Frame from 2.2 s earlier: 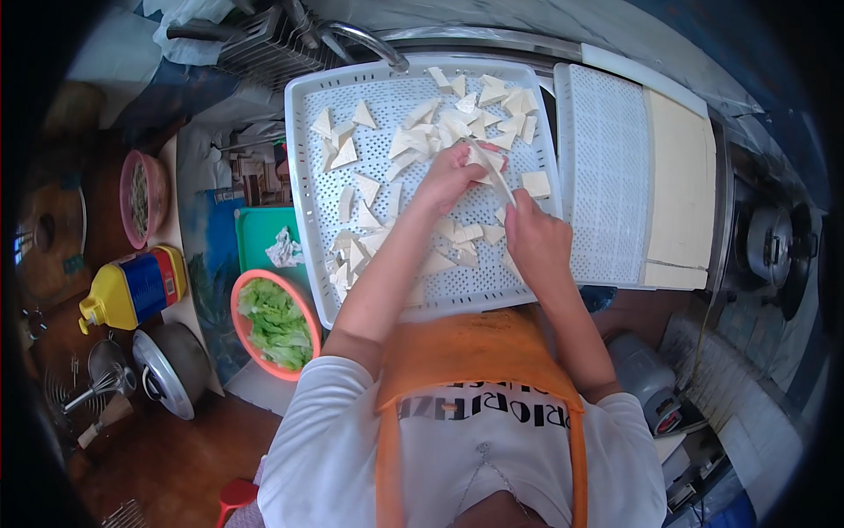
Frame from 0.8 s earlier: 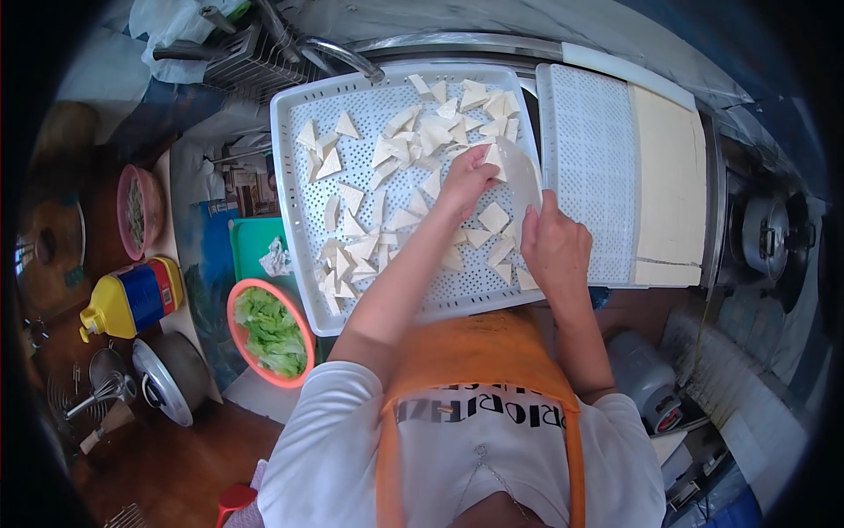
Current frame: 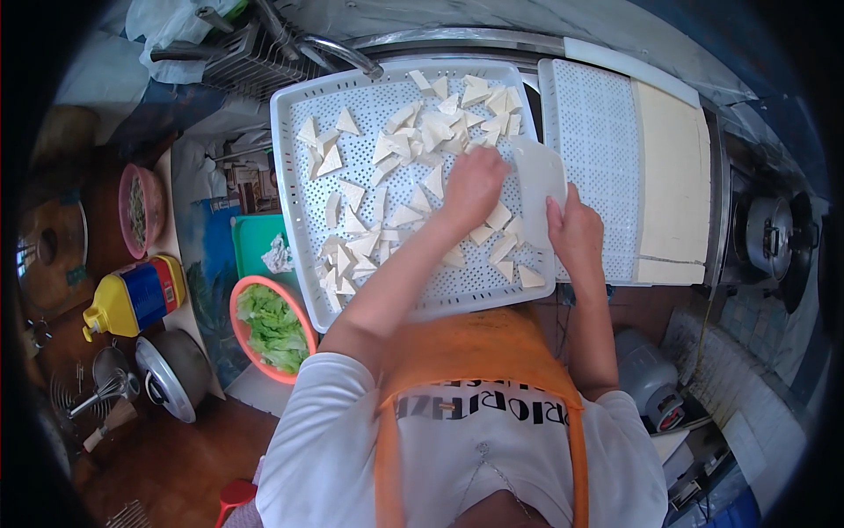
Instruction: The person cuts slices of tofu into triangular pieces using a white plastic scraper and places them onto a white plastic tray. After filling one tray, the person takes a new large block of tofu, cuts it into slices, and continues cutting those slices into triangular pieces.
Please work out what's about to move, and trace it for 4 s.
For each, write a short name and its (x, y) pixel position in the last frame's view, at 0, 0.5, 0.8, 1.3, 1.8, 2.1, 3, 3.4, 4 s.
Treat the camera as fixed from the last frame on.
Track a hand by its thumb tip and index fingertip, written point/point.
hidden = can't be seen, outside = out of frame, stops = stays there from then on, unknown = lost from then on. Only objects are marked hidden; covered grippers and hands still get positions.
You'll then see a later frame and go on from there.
white plastic scraper: (537, 189) (544, 190) (510, 196) (508, 205) (575, 195) (569, 205) (508, 204) (548, 223) (587, 223)
square tofu slice: (498, 216) (491, 182) (480, 168) (475, 173) hidden hidden hidden hidden hidden
left hand: (492, 175)/(496, 165) (496, 189)/(491, 175) (485, 170)/(484, 153) (479, 180)/(482, 162) (511, 230)/(519, 217) (507, 239)/(510, 224) (495, 185)/(498, 164) (484, 146)/(490, 133) (503, 120)/(506, 110)
right hand: (551, 202)/(560, 193) (553, 211)/(564, 206) (522, 222)/(531, 217) (523, 217)/(535, 204) (589, 207)/(598, 198) (582, 217)/(592, 212) (517, 233)/(526, 225) (561, 230)/(569, 220) (597, 237)/(604, 232)

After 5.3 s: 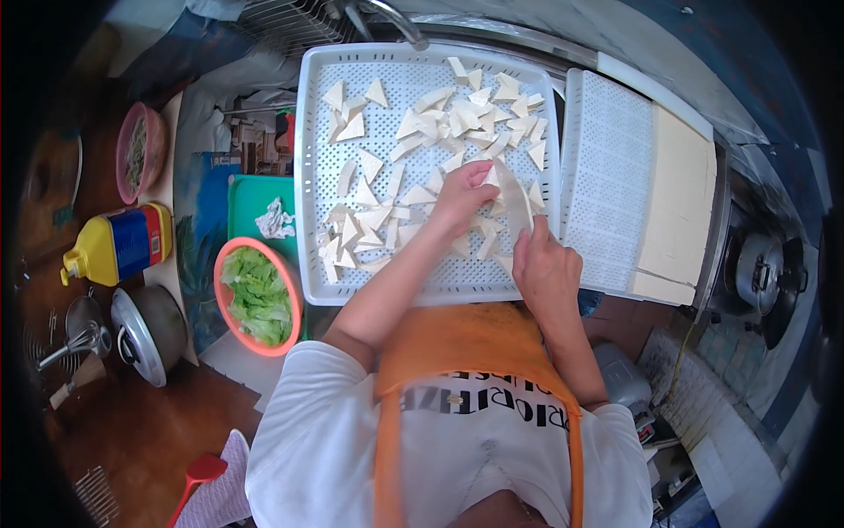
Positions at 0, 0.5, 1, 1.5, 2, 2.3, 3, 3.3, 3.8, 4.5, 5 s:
white plastic scraper: (514, 201) (552, 245) (630, 317) (629, 309) (633, 309) (637, 302) (658, 276) (577, 185) (427, 123) (621, 251) (645, 198)
batch of tofu slices: (670, 260) (670, 260) (670, 260) (670, 260) (670, 260) (670, 260) (684, 245) (562, 170) (359, 131) hidden hidden
square tofu slice: hidden hidden hidden hidden hidden hidden hidden hidden hidden (358, 155) (365, 180)
left hand: (497, 193)/(500, 169) (458, 256)/(471, 239) (455, 253)/(474, 237) (601, 257)/(614, 247) (650, 291)/(670, 282) (654, 301)/(679, 292) (670, 279)/(685, 259) (570, 194)/(558, 145) (332, 155)/(334, 137) (345, 144)/(360, 126) (357, 169)/(358, 150)
right hand: (525, 235)/(533, 232) (569, 252)/(571, 235) (627, 336)/(630, 330) (629, 327)/(629, 322) (631, 323)/(632, 317) (638, 307)/(639, 301) (662, 268)/(662, 254) (558, 209)/(556, 197) (461, 173)/(467, 166) (617, 268)/(615, 263) (658, 222)/(660, 214)

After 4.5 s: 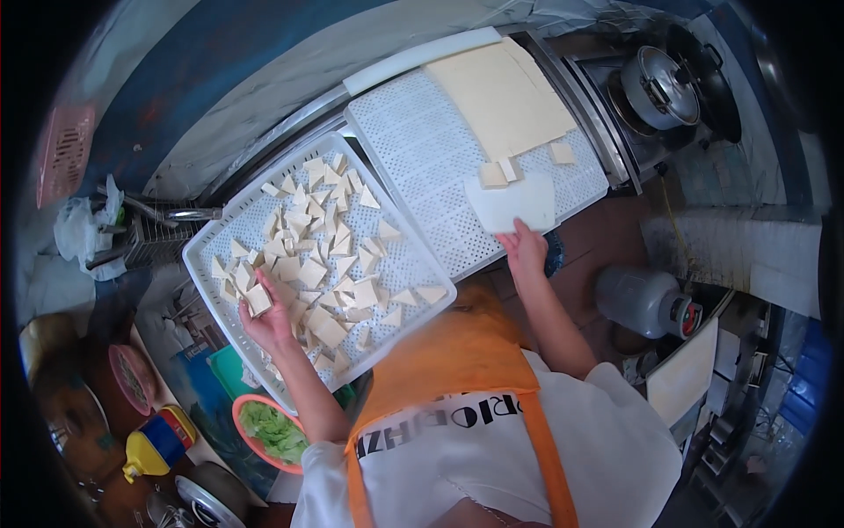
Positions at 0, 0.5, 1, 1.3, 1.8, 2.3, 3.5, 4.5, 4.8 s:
white plastic scraper: (510, 202) (493, 143) (380, 187) (302, 237) (403, 200) (404, 211) (363, 289) (406, 231) (375, 252)
batch of tofu slices: (517, 121) (513, 121) (383, 192) (291, 265) hidden hidden hidden hidden hidden
square tofu slice: (259, 300) (274, 313) (292, 319) (295, 343) (289, 346) (341, 291) (362, 277) hidden hidden
left hand: (243, 300)/(247, 279) (262, 311)/(257, 296) (280, 309)/(279, 300) (282, 330)/(286, 325) (279, 344)/(273, 327) (337, 288)/(336, 273) (371, 282)/(366, 260) (363, 260)/(363, 251) (368, 255)/(361, 243)
right hand: (517, 220)/(515, 216) (520, 149)/(520, 140) (418, 206)/(411, 197) (349, 235)/(337, 226) (430, 207)/(432, 203) (430, 223)/(427, 211) (405, 304)/(388, 288) (431, 244)/(427, 230) (410, 273)/(399, 255)

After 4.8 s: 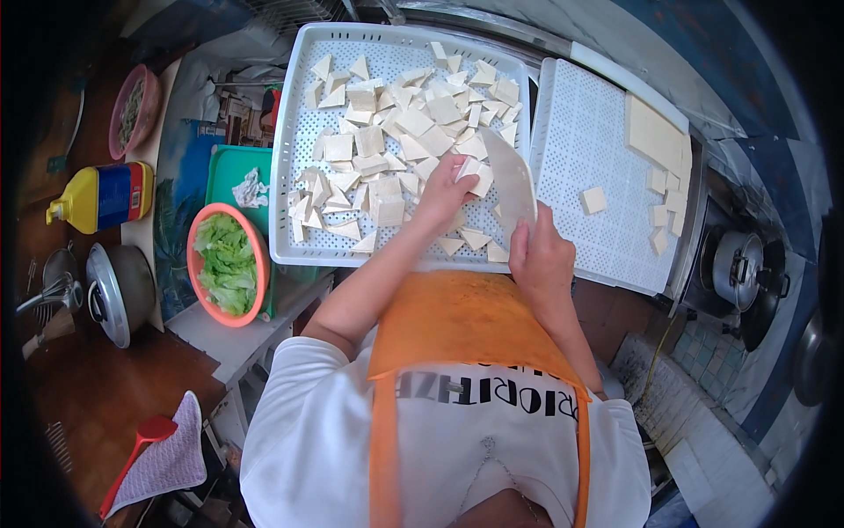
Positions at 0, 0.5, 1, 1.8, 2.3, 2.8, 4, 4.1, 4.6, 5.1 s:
white plastic scraper: (510, 182) (493, 190) (514, 197) (489, 181) (474, 190) (468, 186) (438, 192) (436, 193) (459, 187) (451, 182)
left hand: (475, 176)/(474, 162) (483, 189)/(485, 171) (432, 177)/(416, 165) (460, 183)/(451, 170) (465, 191)/(464, 171) (468, 194)/(467, 176) (428, 191)/(434, 169) (429, 193)/(435, 171) (382, 192)/(381, 180) (400, 189)/(396, 170)
right hand: (523, 224)/(530, 203) (507, 231)/(513, 211) (529, 221)/(538, 206) (507, 223)/(511, 202) (492, 236)/(498, 212) (486, 229)/(492, 208) (468, 234)/(468, 212) (465, 235)/(466, 215) (477, 215)/(486, 196) (475, 218)/(478, 198)

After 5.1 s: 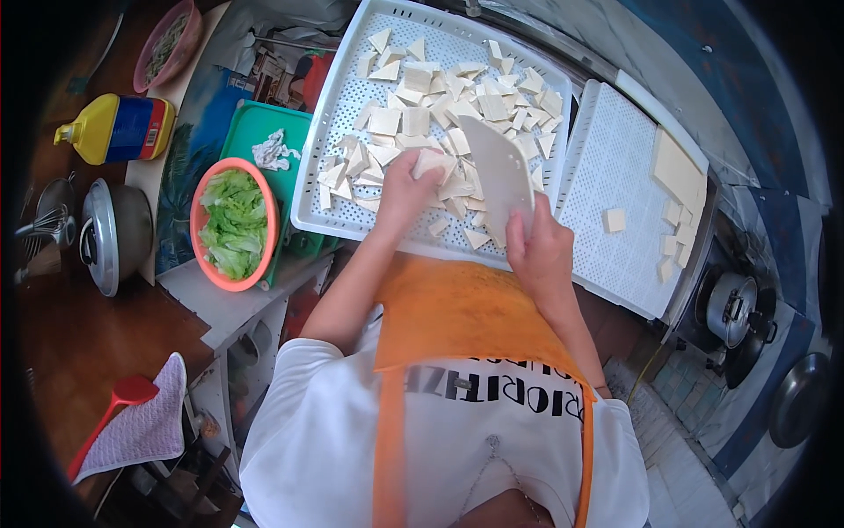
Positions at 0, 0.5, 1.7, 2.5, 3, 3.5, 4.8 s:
white plastic scraper: (500, 176) (463, 182) (570, 181) (498, 186) (497, 198) (525, 178) (478, 189)
left hand: (438, 174)/(437, 155) (449, 174)/(452, 153) (485, 205)/(489, 204) (480, 180)/(479, 159) (473, 184)/(475, 170) (411, 135)/(409, 128) (387, 139)/(388, 116)
right hand: (516, 214)/(524, 196) (486, 225)/(492, 202) (578, 206)/(587, 197) (514, 228)/(521, 210) (516, 227)/(524, 208) (539, 208)/(548, 195) (498, 213)/(506, 195)

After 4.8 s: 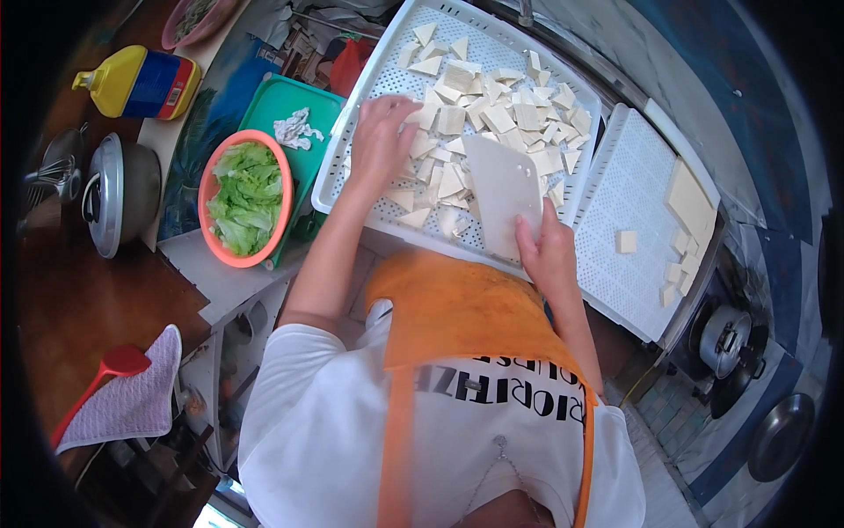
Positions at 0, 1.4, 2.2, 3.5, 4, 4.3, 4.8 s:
white plastic scraper: (504, 194) (449, 196) (504, 157) (466, 130) (514, 121) (466, 108) (448, 109)
square tofu slice: hidden hidden hidden hidden (440, 76) (431, 87) (434, 93)
left hand: (415, 132)/(419, 109) (399, 183)/(405, 158) (453, 124)/(449, 107) (408, 100)/(413, 79) (449, 80)/(445, 67) (440, 89)/(441, 78) (434, 96)/(437, 81)
right hand: (521, 221)/(530, 204) (476, 222)/(485, 203) (520, 196)/(527, 182) (481, 147)/(492, 133) (521, 159)/(532, 153) (480, 149)/(487, 138) (458, 151)/(468, 138)

